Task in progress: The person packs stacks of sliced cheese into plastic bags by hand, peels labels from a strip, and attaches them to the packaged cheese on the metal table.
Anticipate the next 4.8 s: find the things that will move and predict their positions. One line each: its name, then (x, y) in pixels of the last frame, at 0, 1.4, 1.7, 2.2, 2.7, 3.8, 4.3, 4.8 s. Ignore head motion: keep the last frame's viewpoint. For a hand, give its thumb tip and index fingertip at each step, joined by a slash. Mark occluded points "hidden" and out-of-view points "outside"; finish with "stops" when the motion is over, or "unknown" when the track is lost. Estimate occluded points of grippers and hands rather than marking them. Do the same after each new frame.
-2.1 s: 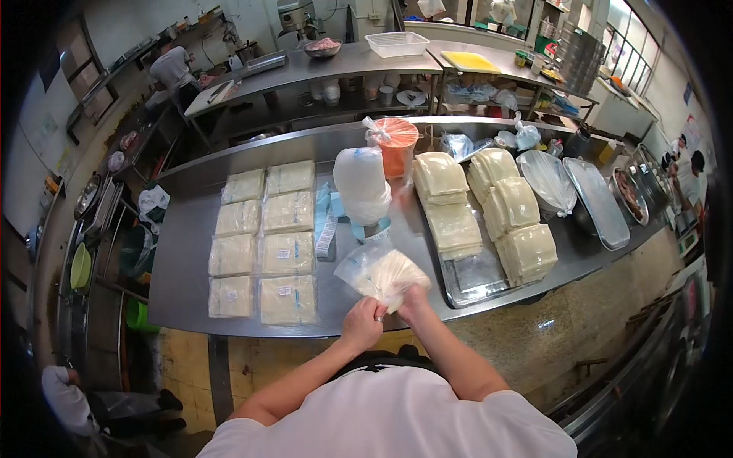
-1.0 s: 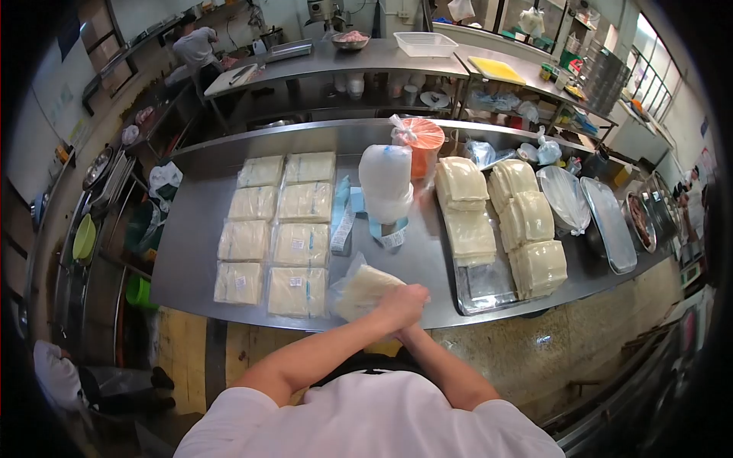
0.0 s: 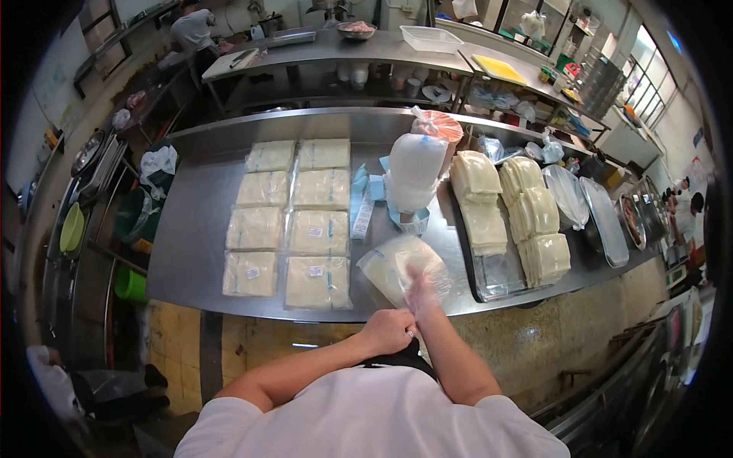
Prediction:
stack of cheese slices: (404, 269) (444, 293) (431, 266) (411, 273) (415, 275) (423, 278) (421, 276) (412, 276)
clear plastic bag: (402, 271) (448, 301) (431, 275) (415, 276) (419, 278) (428, 288) (424, 276) (414, 275)
left hand: (411, 325)/(407, 327) (395, 293)/(398, 301) (384, 287)/(382, 292) (424, 307)/(422, 305) (431, 307)/(431, 305) (425, 318)/(416, 322) (427, 308)/(433, 304) (439, 310)/(429, 279)
right hand: (418, 265)/(406, 265) (477, 284)/(449, 279) (417, 295)/(422, 269) (411, 277)/(419, 257) (403, 276)/(420, 253) (471, 308)/(470, 313) (463, 276)/(458, 275) (435, 271)/(441, 267)

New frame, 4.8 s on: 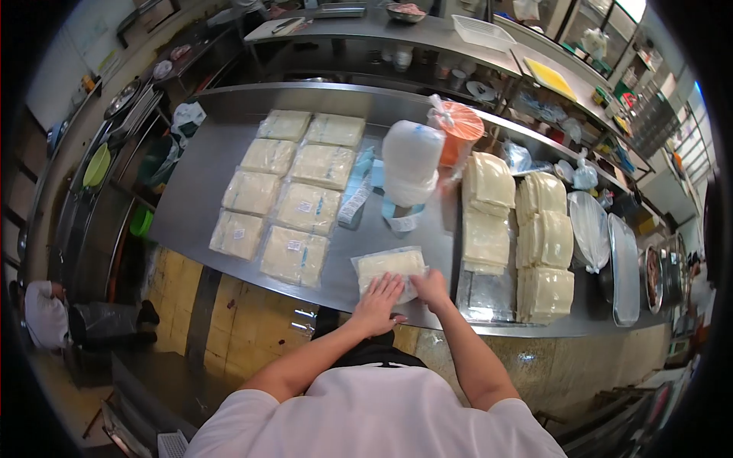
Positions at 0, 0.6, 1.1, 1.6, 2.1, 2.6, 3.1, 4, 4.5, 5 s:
stack of cheese slices: (389, 274) (338, 276) (293, 237) (307, 233) (313, 208) (309, 205) stops
clear plastic bag: (389, 274) (340, 272) (296, 238) (311, 233) (314, 209) (310, 206) stops
clear plastic bag: hidden hidden hidden hidden hidden hidden hidden (380, 107) (367, 235) (394, 275)
left hand: (404, 318)/(402, 282) (312, 239)/(335, 252) (268, 229)/(283, 232) (286, 211)/(305, 219) (285, 207)/(283, 211) (280, 208)/(273, 211) (278, 211)/(274, 208) (302, 215)/(305, 199) (342, 237)/(350, 228) (392, 258)/(393, 252)
right hand: (415, 276)/(424, 273) (341, 230)/(358, 228) (312, 219)/(315, 221) (337, 214)/(348, 215) (327, 210)/(334, 209) (325, 208)/(336, 205) (325, 211)/(336, 205) (416, 57)/(423, 71) (428, 241)/(416, 243) (476, 262)/(487, 236)

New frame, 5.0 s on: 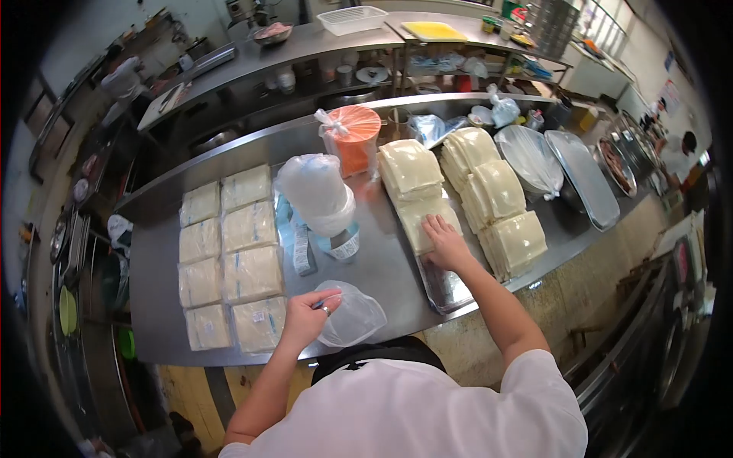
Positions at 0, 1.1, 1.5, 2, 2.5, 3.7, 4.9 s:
stack of cheese slices: (429, 224) (447, 245) (361, 335) (330, 376) (362, 369) (370, 357) (336, 359)
clear plastic bag: (348, 314) (311, 307) (306, 307) (224, 330) (248, 342) (264, 341) (276, 328)
left hand: (338, 300)/(338, 292) (292, 289)/(292, 288) (286, 285)/(290, 280) (296, 364)/(296, 357) (340, 372)/(340, 365) (317, 328)/(321, 324) (280, 316)/(284, 316)
right hand: (429, 252)/(427, 223) (478, 243)/(458, 227) (369, 355)/(354, 328) (325, 394)/(315, 359) (361, 386)/(343, 337) (373, 382)/(359, 326) (345, 366)/(322, 348)

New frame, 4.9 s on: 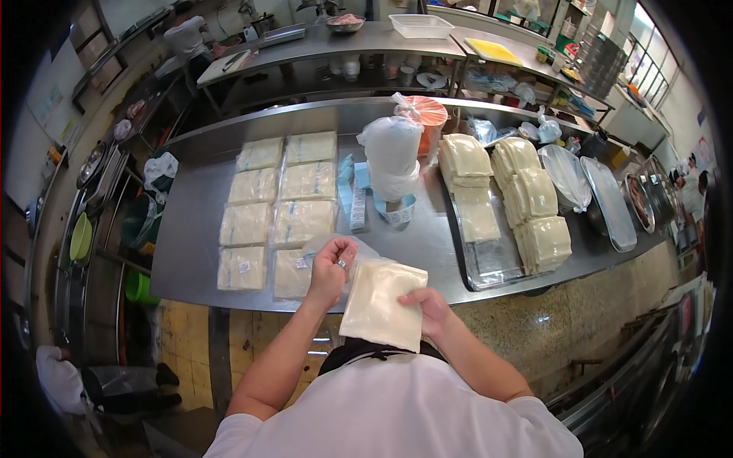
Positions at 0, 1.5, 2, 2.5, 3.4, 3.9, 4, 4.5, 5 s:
stack of cheese slices: (385, 303) (396, 267) (428, 250) (445, 264) (430, 266) (419, 284) (414, 292) (422, 284) (413, 277)
clear plastic bag: (344, 254) (343, 248) (375, 221) (395, 234) (381, 240) (360, 253) (355, 259) (383, 254) (381, 255)
left hand: (352, 243)/(354, 244) (335, 288)/(346, 294) (280, 352)/(275, 352) (376, 302)/(374, 298) (299, 327)/(295, 323) (409, 249)/(406, 244) (411, 246)/(410, 244) (405, 290)/(398, 283) (384, 282)/(382, 287)
right hand: (403, 299)/(381, 284) (407, 271)/(401, 250) (442, 256)/(433, 233) (458, 272)/(451, 248) (442, 272)/(437, 248) (416, 292)/(417, 269) (411, 299)/(412, 277) (421, 283)/(413, 274) (417, 271)/(409, 262)

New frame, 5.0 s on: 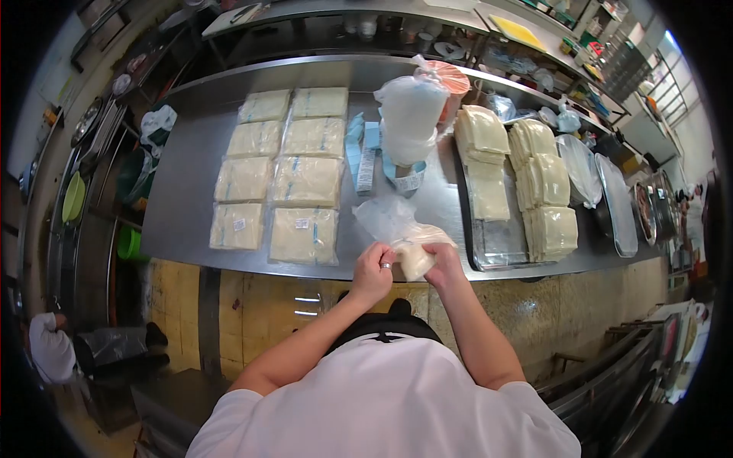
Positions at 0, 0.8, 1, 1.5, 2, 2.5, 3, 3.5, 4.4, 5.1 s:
stack of cheese slices: (420, 250) (408, 227) (403, 243) (392, 251) (385, 249) (391, 246) (394, 237) (388, 242) (356, 283) (347, 255)
clear plastic bag: (389, 222) (393, 219) (390, 237) (379, 250) (377, 246) (389, 246) (393, 241) (388, 252) (368, 292) (353, 265)
left hand: (391, 252)/(388, 257) (404, 274)/(403, 276) (415, 279)/(410, 279) (434, 247)/(437, 245) (438, 264)/(442, 260) (439, 282)/(441, 275) (400, 292)/(397, 290) (389, 282)/(380, 284) (343, 227)/(345, 234) (407, 285)/(404, 277)
right hand: (425, 243)/(417, 233) (416, 232)/(408, 221) (416, 248)/(410, 239) (409, 253)/(404, 245) (409, 246)/(404, 240) (408, 250)/(403, 244) (404, 239)/(400, 234) (396, 259)/(395, 242) (409, 269)/(368, 263) (389, 260)/(369, 255)

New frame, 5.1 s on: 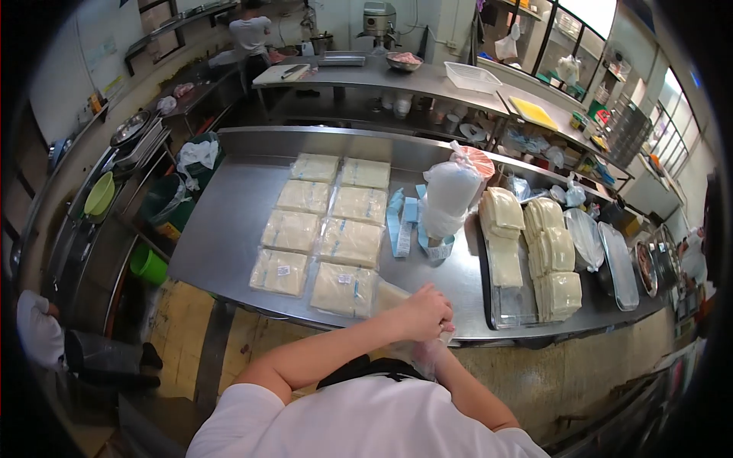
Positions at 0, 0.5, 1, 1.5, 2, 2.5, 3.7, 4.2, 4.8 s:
stack of cheese slices: (395, 305) (424, 314) (451, 302) (441, 289) (457, 273) (435, 307) (411, 282) (341, 284) (341, 271)
clear plastic bag: (401, 311) (434, 317) (460, 309) (440, 296) (458, 272) (434, 315) (408, 278) (341, 284) (341, 271)
left hand: (447, 328)/(444, 322) (408, 270)/(398, 265) (407, 311)/(405, 324) (410, 319)/(404, 318) (429, 261)/(431, 257) (407, 344)/(410, 335) (384, 275)/(406, 275) (318, 294)/(318, 295) (336, 287)/(334, 267)
right hand: (433, 309)/(412, 306) (456, 291)/(420, 293) (492, 291)/(462, 285) (419, 323)/(428, 301) (490, 276)/(486, 269) (454, 343)/(449, 340) (434, 263)/(435, 258) (360, 283)/(364, 282) (374, 259)/(381, 239)

